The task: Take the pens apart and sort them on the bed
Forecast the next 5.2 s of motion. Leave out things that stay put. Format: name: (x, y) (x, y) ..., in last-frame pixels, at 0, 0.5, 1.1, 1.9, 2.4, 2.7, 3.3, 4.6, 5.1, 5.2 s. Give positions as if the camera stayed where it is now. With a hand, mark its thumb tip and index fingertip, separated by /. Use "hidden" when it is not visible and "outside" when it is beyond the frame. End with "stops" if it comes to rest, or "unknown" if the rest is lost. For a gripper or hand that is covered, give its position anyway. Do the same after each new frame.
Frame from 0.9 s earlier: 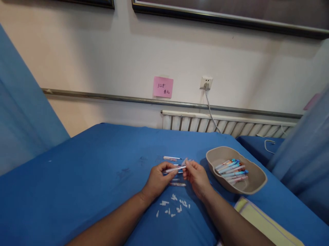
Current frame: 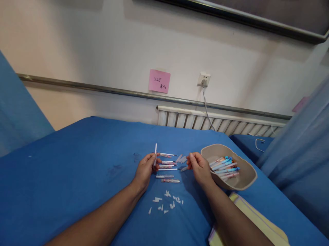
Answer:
white pen refill with clear grip: (156, 154) (156, 156) (164, 162) (168, 162) (168, 163) (169, 163) (167, 170) (168, 166) stops
pink patterned pen barrel: (171, 181) (167, 183) (178, 171) (183, 170) (181, 164) (182, 163) (182, 170) stops
left hand: (157, 154)/(160, 155) (158, 156)/(161, 157) (165, 161)/(170, 162) (166, 163)/(165, 165) (166, 163)/(165, 165) (166, 164)/(165, 167) (172, 171)/(170, 170) (168, 167)/(168, 161) (168, 163)/(168, 167) (170, 169)/(167, 166)
right hand: (190, 155)/(187, 160) (171, 185)/(169, 183) (179, 163)/(178, 159) (183, 160)/(184, 159) (184, 160)/(182, 163) (184, 160)/(184, 163) (176, 170)/(178, 171) (178, 167)/(178, 168) stops

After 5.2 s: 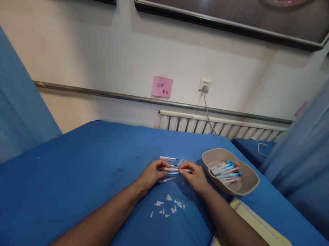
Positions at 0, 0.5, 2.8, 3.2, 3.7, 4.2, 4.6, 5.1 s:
pale patterned pen barrel: (167, 180) (167, 180) (167, 180) (167, 180) (167, 180) (162, 179) (163, 186) (159, 181)
thin white pen refill: (173, 174) (173, 174) (173, 174) (170, 174) (167, 175) (168, 173) (169, 179) (185, 162)
left hand: (172, 171)/(170, 169) (172, 172)/(170, 168) (231, 170)/(228, 169) (198, 160)/(197, 161) (153, 171)/(154, 173) (162, 187)/(164, 182) (161, 188)/(166, 184) (157, 177)/(160, 179)
right hand: (179, 170)/(179, 171) (178, 171)/(179, 170) (173, 163)/(173, 165) (175, 165)/(174, 168) (178, 172)/(179, 174) (179, 176)/(175, 172) (181, 181)/(175, 181) (181, 166)/(181, 169)

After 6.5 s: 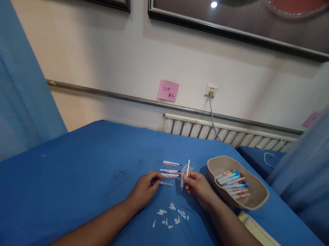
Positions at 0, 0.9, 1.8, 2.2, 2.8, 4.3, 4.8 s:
thin white pen refill: (188, 169) (185, 171) (185, 174) (188, 173) (192, 174) (171, 190) (174, 180)
clear plastic pen grip: (182, 180) (181, 183) (170, 185) (169, 186) (170, 186) (165, 194) (169, 185)
left hand: (159, 182)/(163, 180) (161, 183)/(165, 182) (172, 188)/(174, 184) (170, 187)/(174, 186) (170, 187)/(175, 187) (169, 192)/(174, 193) (168, 189)/(171, 187)
right hand: (183, 175)/(185, 181) (182, 179)/(183, 184) (179, 180)/(179, 178) (187, 173)/(183, 178) (189, 173)/(189, 175) (179, 181)/(178, 193) (193, 171)/(183, 171)

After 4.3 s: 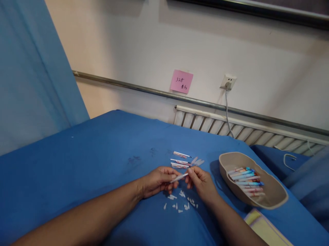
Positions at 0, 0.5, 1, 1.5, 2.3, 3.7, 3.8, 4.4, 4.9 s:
pale patterned pen barrel: hidden hidden (174, 176) (197, 163) (199, 163) (188, 175) stops
thin white pen refill: (181, 176) (184, 167) (171, 153) (179, 160) (182, 165) (177, 170) stops
clear plastic pen grip: (175, 179) (179, 171) (167, 158) (174, 162) (176, 166) (173, 169) stops
left hand: (179, 177)/(183, 179) (178, 175)/(181, 174) (167, 159)/(170, 156) (173, 163)/(173, 162) (175, 167)/(175, 167) (176, 173)/(175, 165) (175, 166)/(174, 167) (176, 167)/(172, 173) (176, 165)/(172, 172)
right hand: (189, 169)/(187, 180) (203, 161)/(193, 161) (181, 181)/(179, 180) (194, 164)/(195, 160) (196, 163)/(197, 162) (186, 175)/(184, 176) stops

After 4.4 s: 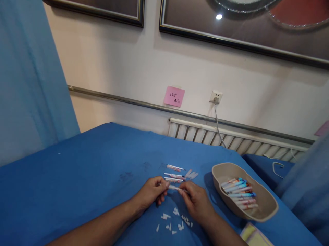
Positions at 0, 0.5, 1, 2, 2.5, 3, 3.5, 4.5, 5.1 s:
pale patterned pen barrel: (183, 191) (185, 190) (189, 185) (191, 179) (234, 160) (244, 183) hidden hidden hidden
thin white pen refill: (174, 187) (174, 186) (176, 183) (178, 182) (219, 165) hidden hidden hidden hidden
clear plastic pen grip: (171, 187) (170, 186) (170, 183) (173, 184) (213, 167) hidden hidden hidden hidden
pink patterned pen barrel: hidden hidden (175, 179) (175, 179) (175, 179) (175, 179) (175, 179) (174, 181) (172, 185)
left hand: (171, 182)/(166, 190) (170, 181)/(167, 188) (170, 185)/(168, 183) (174, 189)/(170, 187) (174, 190)/(173, 188) (174, 188)/(174, 186) (167, 178)/(168, 177) (167, 183)/(171, 178) (165, 185)/(171, 183)
right hand: (182, 192)/(179, 192) (182, 190)/(180, 191) (183, 187)/(184, 182) (187, 178)/(188, 181) (234, 158)/(237, 155) (247, 178)/(244, 180) (219, 173)/(215, 169) (188, 186)/(183, 183) (189, 188)/(183, 185)

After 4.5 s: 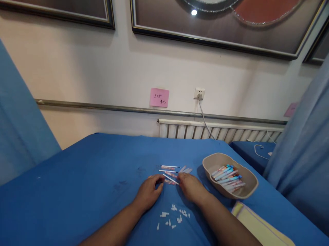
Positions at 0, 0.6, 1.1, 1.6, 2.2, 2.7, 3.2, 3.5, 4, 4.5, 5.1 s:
thin white pen refill: (171, 179) (174, 179) (188, 165) (191, 162) (191, 162) (186, 166) (188, 162) (180, 170) (179, 172) (183, 167) (181, 170)
clear plastic pen grip: hidden hidden hidden (187, 174) (185, 175) (183, 176) (183, 176) (174, 182) (169, 183) (172, 186) (170, 188)
left hand: (162, 185)/(166, 180) (161, 188)/(167, 184) (161, 187)/(166, 185) (162, 186)/(166, 186) (162, 188)/(166, 187) (162, 187)/(166, 187) (162, 187)/(166, 182) (171, 192)/(174, 181) (170, 188)/(169, 186) (171, 191)/(172, 189) (170, 190)/(172, 189)
right hand: (183, 184)/(178, 182) (184, 186)/(178, 184) (189, 169)/(188, 171) (190, 165)/(187, 171) (190, 167)/(188, 172) (187, 169)/(187, 175) (187, 166)/(185, 173) (182, 168)/(177, 176) (180, 169)/(176, 176) (182, 167)/(180, 170) (179, 171)/(178, 174)

